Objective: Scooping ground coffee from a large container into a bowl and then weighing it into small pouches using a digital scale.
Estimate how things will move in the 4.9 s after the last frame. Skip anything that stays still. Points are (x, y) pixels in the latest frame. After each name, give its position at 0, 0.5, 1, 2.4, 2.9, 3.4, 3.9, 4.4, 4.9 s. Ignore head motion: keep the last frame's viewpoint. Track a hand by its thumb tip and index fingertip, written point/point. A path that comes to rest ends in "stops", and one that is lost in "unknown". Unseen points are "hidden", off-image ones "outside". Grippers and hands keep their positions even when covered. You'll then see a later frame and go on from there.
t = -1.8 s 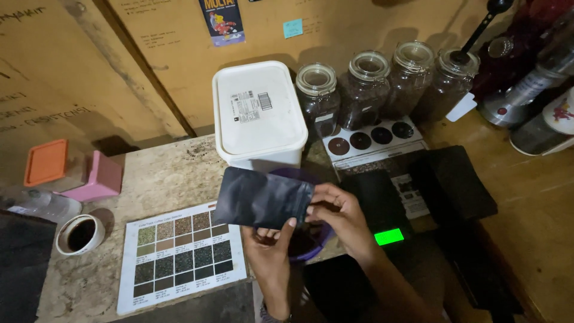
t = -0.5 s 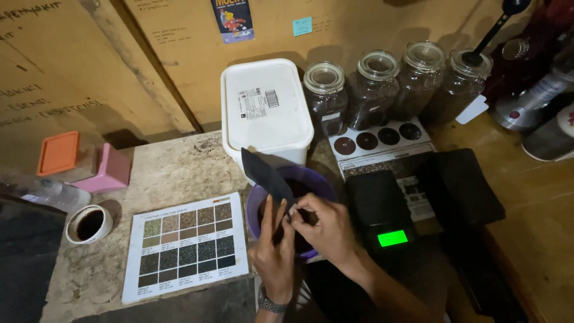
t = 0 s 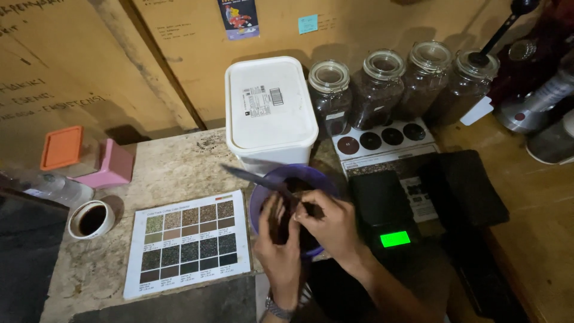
small black pouch: (260, 181) (250, 207) (268, 199) (276, 212) (280, 210) (282, 206) (289, 198) (282, 194) (241, 196)
left hand: (293, 216)/(273, 197) (286, 212)/(272, 191) (245, 216)/(228, 209) (234, 231)/(249, 235) (240, 229)/(244, 217) (241, 220)/(235, 210) (247, 225)/(253, 211) (242, 212)/(234, 196) (282, 206)/(232, 175)
right hand: (302, 204)/(302, 203) (297, 204)/(298, 203) (296, 206)/(296, 207) (305, 192)/(304, 198) (308, 190)/(303, 192) (318, 191)/(339, 201) (326, 192)/(349, 204) (323, 202)/(335, 214) (303, 224)/(290, 213)

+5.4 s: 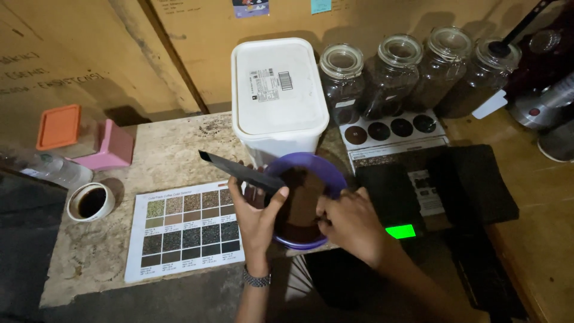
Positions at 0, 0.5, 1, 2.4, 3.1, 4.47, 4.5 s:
small black pouch: (242, 172) (238, 176) (236, 177) (247, 180) (254, 183) (239, 180) (239, 180)
metal spoon: (316, 218) (314, 203) (318, 190) (334, 187) (316, 187) (336, 193) (337, 193)
left hand: (289, 193)/(244, 170) (274, 194)/(248, 177) (266, 188)/(241, 180) (266, 186)/(266, 173) (276, 188)/(266, 171) (255, 183)/(252, 173) (255, 183)/(253, 173)
right hand: (320, 222)/(325, 218) (325, 203)/(320, 196) (326, 195)/(330, 189) (365, 188)/(365, 182) (338, 194)/(337, 184) (359, 192)/(360, 190) (361, 191)/(363, 188)

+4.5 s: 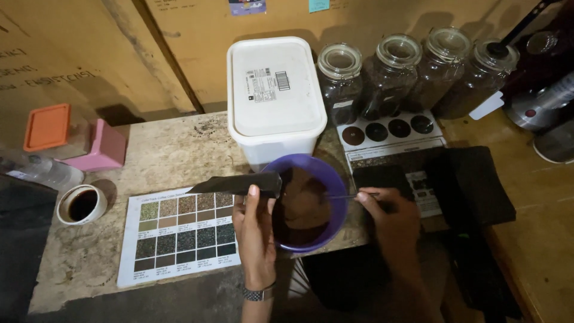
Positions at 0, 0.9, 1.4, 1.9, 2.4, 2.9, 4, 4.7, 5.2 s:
small black pouch: (236, 185) (268, 190) (241, 193) (239, 194) (238, 191) (253, 190) (238, 189) (241, 189) (246, 189)
metal spoon: (335, 197) (317, 191) (335, 188) (310, 196) (339, 195) (338, 192) (332, 197) (335, 194) (342, 191)
left hand: (253, 188)/(251, 177) (287, 195)/(286, 179) (262, 194)/(258, 187) (262, 195)/(250, 182) (259, 193)/(253, 183) (276, 193)/(270, 176) (259, 191)/(254, 183) (260, 190)/(259, 181) (264, 190)/(261, 176)
right hand: (361, 196)/(362, 192) (323, 199)/(323, 189) (367, 193)/(372, 188) (318, 201)/(321, 194) (360, 197)/(360, 191) (365, 193)/(367, 187) (345, 204)/(350, 194) (356, 197)/(357, 192) (372, 192)/(371, 186)

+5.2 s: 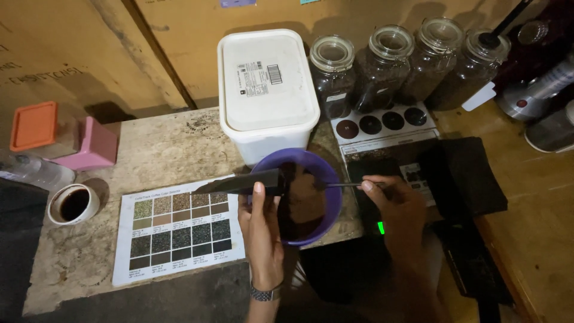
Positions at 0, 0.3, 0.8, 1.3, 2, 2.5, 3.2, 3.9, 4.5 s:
small black pouch: (239, 184) (251, 185) (258, 190) (264, 191) (292, 194) (296, 176) (332, 161) (394, 174) (390, 178)
metal spoon: (335, 185) (329, 186) (319, 188) (332, 190) hidden hidden (326, 196) stops
left hand: (256, 185)/(253, 171) (269, 187)/(270, 174) (276, 197)/(269, 174) (255, 203)/(277, 178) (264, 194)/(325, 189) (288, 195)/(264, 165) (292, 196)/(267, 168) (306, 197)/(287, 173) (312, 197)/(291, 173)
right hand: (365, 184)/(364, 179) (358, 187)/(359, 180) (346, 195)/(341, 186) (347, 194)/(349, 186) (332, 189)/(326, 189) (328, 170)/(329, 170) (376, 158)/(379, 154) (436, 170)/(440, 163) (435, 177)/(436, 166)

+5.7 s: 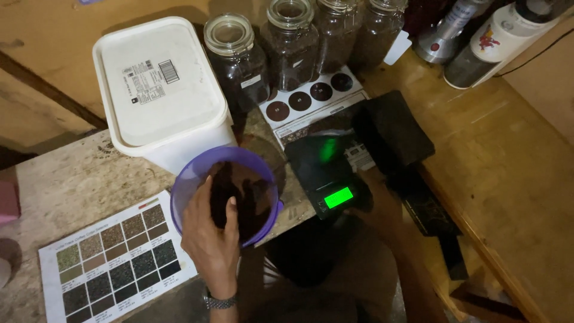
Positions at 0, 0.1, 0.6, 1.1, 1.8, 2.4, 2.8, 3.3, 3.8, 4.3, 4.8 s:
small black pouch: (321, 153) (321, 153) (321, 153) (321, 153) (321, 153) (321, 149) (321, 149) (321, 150) (317, 150) (234, 183) (191, 192)
left hand: (230, 198)/(208, 181) (231, 198)/(210, 180) (229, 195)/(212, 180) (227, 192)/(209, 178) (228, 196)/(211, 180) (225, 198)/(210, 180) (227, 199)/(210, 181) (226, 202)/(209, 183) (219, 206)/(219, 203) (181, 202)/(254, 175) (165, 220)/(180, 176)
right hand: (344, 210)/(360, 170) (345, 210)/(360, 171) (344, 210)/(360, 169) (345, 209)/(359, 169) (366, 174)/(366, 144) (359, 145)/(359, 121) (358, 138)/(355, 124) (356, 137)/(352, 133) (344, 139)/(345, 133) (265, 179)/(258, 180) (238, 188)/(236, 172)

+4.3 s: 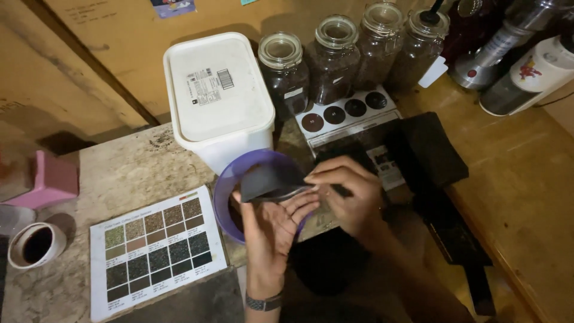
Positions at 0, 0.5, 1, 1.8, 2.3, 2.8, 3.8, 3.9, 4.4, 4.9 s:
small black pouch: (274, 184) (234, 188) (199, 196) (200, 196) (203, 196) (216, 193) (211, 201) (219, 198) (263, 191) (253, 176)
metal spoon: (291, 193) (293, 191) (295, 190) (279, 195) (298, 187) (296, 176) (296, 185) (296, 188) hidden hidden
left hand: (239, 192)/(300, 176) (227, 205)/(238, 169) (198, 200)/(203, 180) (198, 200)/(208, 176) (206, 198)/(204, 188) (222, 195)/(214, 180) (204, 205)/(220, 181) (207, 205)/(222, 178) (229, 196)/(288, 178) (262, 198)/(210, 173)
right hand: (317, 178)/(311, 179) (288, 185)/(288, 170) (301, 193)/(299, 188) (285, 197)/(289, 193) (318, 177)/(319, 174) (314, 168)/(315, 164) (317, 181)/(320, 176) (310, 192)/(309, 183) (292, 176)/(288, 176) (275, 165)/(277, 165)

